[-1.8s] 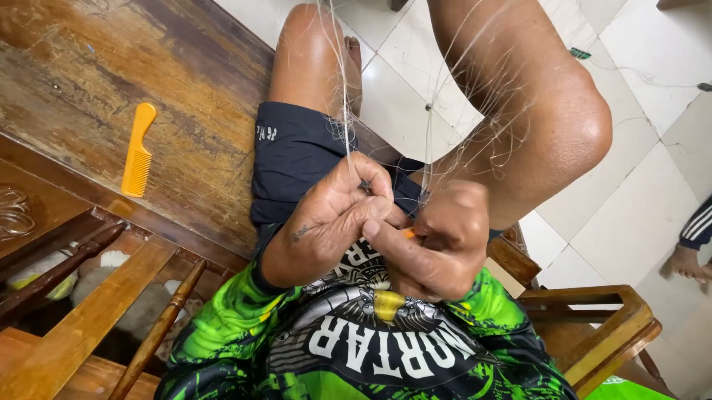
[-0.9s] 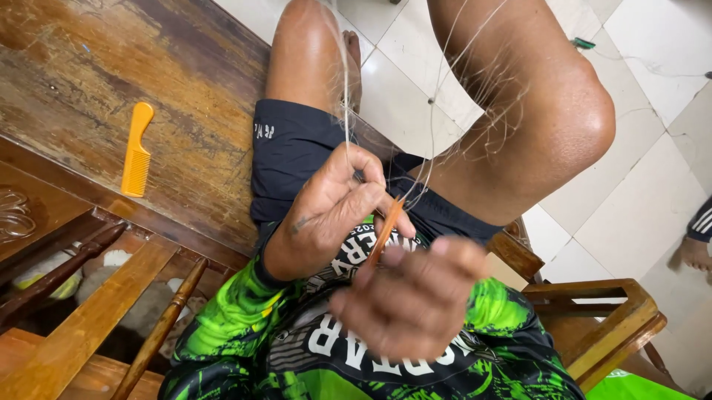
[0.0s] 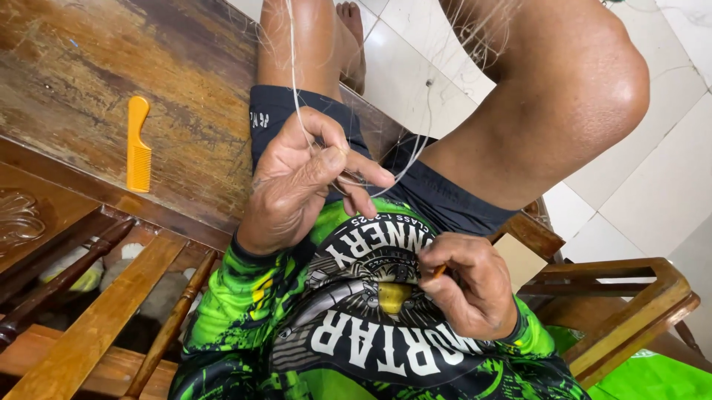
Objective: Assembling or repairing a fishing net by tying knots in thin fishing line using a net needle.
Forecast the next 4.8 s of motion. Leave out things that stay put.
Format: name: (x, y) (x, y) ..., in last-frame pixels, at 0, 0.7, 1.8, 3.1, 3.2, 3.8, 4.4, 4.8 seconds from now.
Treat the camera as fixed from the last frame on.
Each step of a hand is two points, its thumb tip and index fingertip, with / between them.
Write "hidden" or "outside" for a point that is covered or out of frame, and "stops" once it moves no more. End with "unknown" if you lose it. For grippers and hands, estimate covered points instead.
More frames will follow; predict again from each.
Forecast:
orange net needle: (438, 271) (446, 290) (492, 186) (465, 165) (462, 166) (456, 234) (462, 297) (473, 306)
clear fishing net with white cords: (323, 161) (336, 168) (354, 167) (363, 161) (364, 163) (342, 169) (326, 169) (323, 168)
left hand: (341, 152)/(340, 151) (347, 154)/(350, 152) (336, 146)/(369, 153) (345, 147)/(356, 134) (342, 148)/(354, 134) (368, 166)/(369, 171) (334, 176)/(343, 174) (331, 180)/(341, 178)
right hand: (428, 279)/(427, 260) (413, 272)/(398, 264) (462, 183)/(443, 188) (430, 162)/(418, 160) (426, 164)/(416, 161) (415, 218)/(408, 213) (427, 276)/(406, 258) (432, 284)/(414, 263)

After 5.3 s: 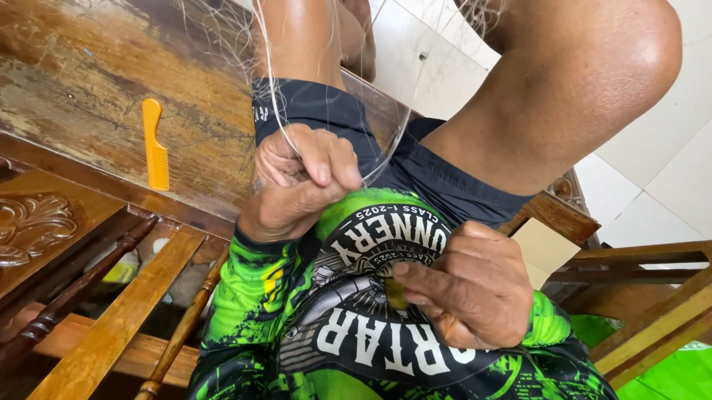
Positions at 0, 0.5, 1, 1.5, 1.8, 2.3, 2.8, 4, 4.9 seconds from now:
orange net needle: (424, 320) (373, 335) (422, 333) (483, 310) (501, 317) (539, 299) (494, 308) (431, 323) (438, 305)
left hand: (339, 188)/(318, 180) (365, 190)/(341, 183) (340, 170)/(359, 154) (308, 153)/(369, 147) (314, 163)/(364, 151) (341, 192)/(361, 155) (344, 187)/(361, 160) (335, 168)/(350, 129) (338, 175)/(344, 181)
right hand: (400, 286)/(396, 262) (351, 298)/(320, 268) (399, 306)/(369, 271) (451, 265)/(427, 252) (455, 272)/(441, 256) (503, 257)/(484, 238) (473, 272)/(442, 252) (420, 295)/(378, 262) (441, 258)/(397, 245)

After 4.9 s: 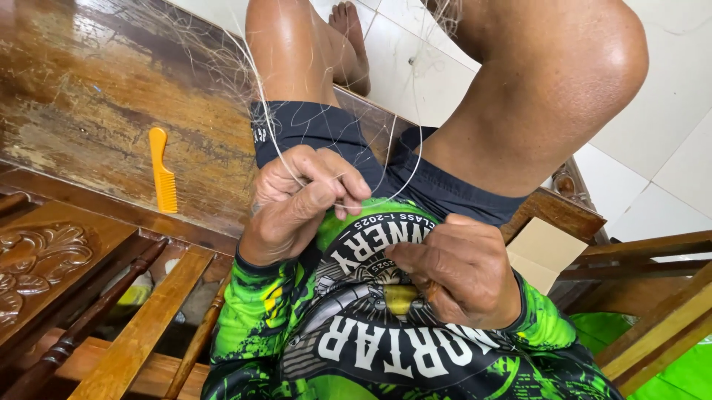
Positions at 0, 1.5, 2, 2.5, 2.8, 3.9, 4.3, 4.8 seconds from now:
orange net needle: (433, 308) (429, 272) (384, 359) (362, 344) (365, 305) (377, 266) (364, 209) (363, 213)
clear fishing net with white cords: (309, 186) (288, 191) (277, 195) (264, 198) (267, 180) (299, 176) (317, 178) (321, 168)
left hand: (329, 189)/(336, 194) (299, 192)/(308, 201) (321, 206)/(321, 204) (325, 219)/(303, 210) (321, 200)/(294, 162) (334, 226)/(321, 135) (360, 253)/(339, 151) (372, 278)/(360, 168)
right hand: (432, 262)/(391, 252) (423, 277)/(398, 255) (393, 366)/(338, 333) (360, 357)/(320, 322) (367, 317)/(337, 292) (391, 276)/(362, 246) (398, 205)/(378, 191) (380, 210)/(390, 211)

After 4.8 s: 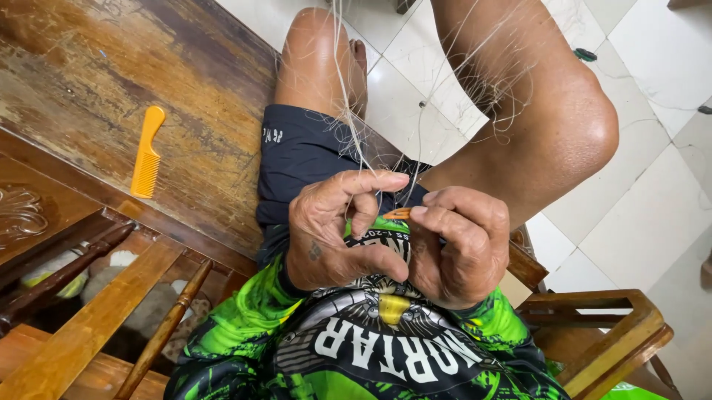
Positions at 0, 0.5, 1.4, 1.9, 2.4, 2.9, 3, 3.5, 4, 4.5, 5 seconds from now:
orange net needle: (398, 214) (412, 219) hidden hidden hidden (454, 353) (468, 345) (461, 292) (428, 285) (432, 281) (417, 234)
clear fishing net with white cords: (367, 169) (380, 171) (397, 176) (399, 177) (399, 183) (359, 178) (355, 178) (352, 163) (338, 169) (338, 183) (348, 181)
left hand: (401, 274)/(397, 177) (403, 281)/(407, 183) (374, 238)/(416, 187) (388, 266)/(418, 195) (375, 259)/(413, 202) (396, 203)/(403, 173) (381, 194)/(393, 174) (382, 180)/(375, 175) (393, 209)/(370, 170) (399, 205)/(387, 198) (392, 204)/(385, 195)
right hand: (414, 215)/(425, 215) (404, 253)/(395, 223) (403, 222)/(409, 221) (398, 233)/(404, 217) (406, 260)/(412, 257) (450, 349)/(442, 352) (467, 337)/(459, 344) (464, 286)/(460, 292) (428, 278)/(421, 287) (434, 276)/(426, 284) (427, 240)/(425, 231)

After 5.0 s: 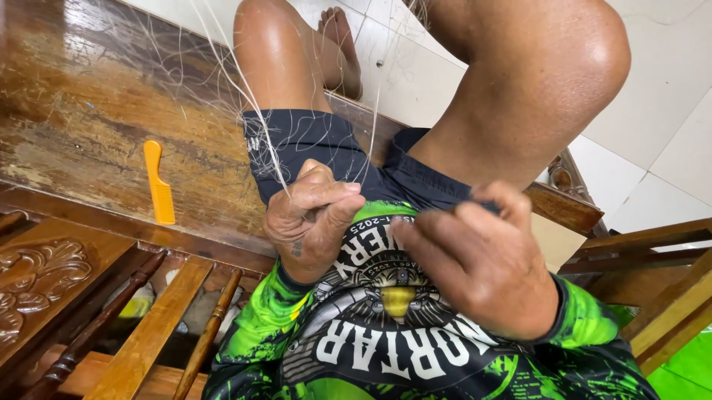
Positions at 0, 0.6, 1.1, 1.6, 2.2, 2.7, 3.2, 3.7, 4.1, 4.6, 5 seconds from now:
orange net needle: (379, 234) (346, 178) (358, 187) (362, 178) (369, 194) (369, 197) (405, 256) (445, 321) (440, 397) (410, 387) (440, 324)
clear fishing net with white cords: (306, 187) (298, 176) (304, 176) (299, 174) (304, 179) (316, 172) (320, 166) (326, 174) (337, 178) (320, 187) (309, 182)
left hand: (360, 199)/(350, 192) (327, 207)/(341, 209) (334, 205)/(347, 208) (339, 205)/(343, 216) (352, 201)/(356, 212) (349, 201)/(356, 208) (361, 184)/(364, 186) (378, 192)/(376, 176) (392, 194)/(386, 189) (357, 205)/(385, 187) (354, 193)/(357, 203)
right hand: (406, 230)/(399, 222) (376, 164)/(363, 158) (365, 181)/(368, 153) (366, 163)/(367, 140) (371, 185)/(366, 148) (352, 213)/(335, 213) (492, 236)/(486, 244) (444, 290)/(412, 300) (431, 384)/(393, 371) (412, 381)/(369, 369) (371, 346)/(348, 340)

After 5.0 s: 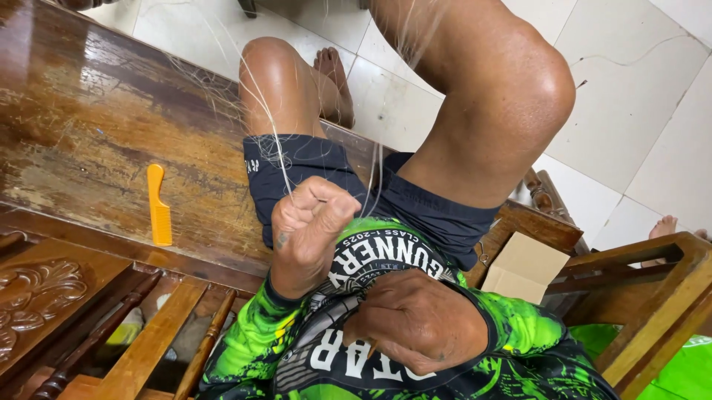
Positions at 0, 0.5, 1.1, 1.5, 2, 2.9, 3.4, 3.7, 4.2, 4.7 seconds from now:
orange net needle: (426, 313) (450, 265) (454, 239) (415, 229) (361, 217) (363, 222) (380, 234) (414, 216) hidden hidden
clear fishing net with white cords: (306, 191) (302, 212) (310, 197) (295, 207) (299, 214) (315, 215) (332, 210) (335, 212) (303, 200) (286, 208)
left hand: (347, 200)/(349, 210) (278, 175)/(324, 156) (290, 190)/(318, 192) (297, 212)/(305, 209) (316, 219)/(321, 220) (344, 224)/(346, 222) (352, 222)/(350, 223) (361, 221)/(358, 223) (308, 203)/(311, 202) (310, 216)/(286, 205)
right hand: (364, 337)/(342, 336) (441, 268)/(439, 263) (419, 237)/(452, 254) (372, 214)/(361, 200) (381, 207)/(374, 185) (372, 223)/(373, 201) (389, 233)/(399, 218) (377, 223)/(421, 225) (416, 343)/(393, 348) (388, 314)/(375, 326)

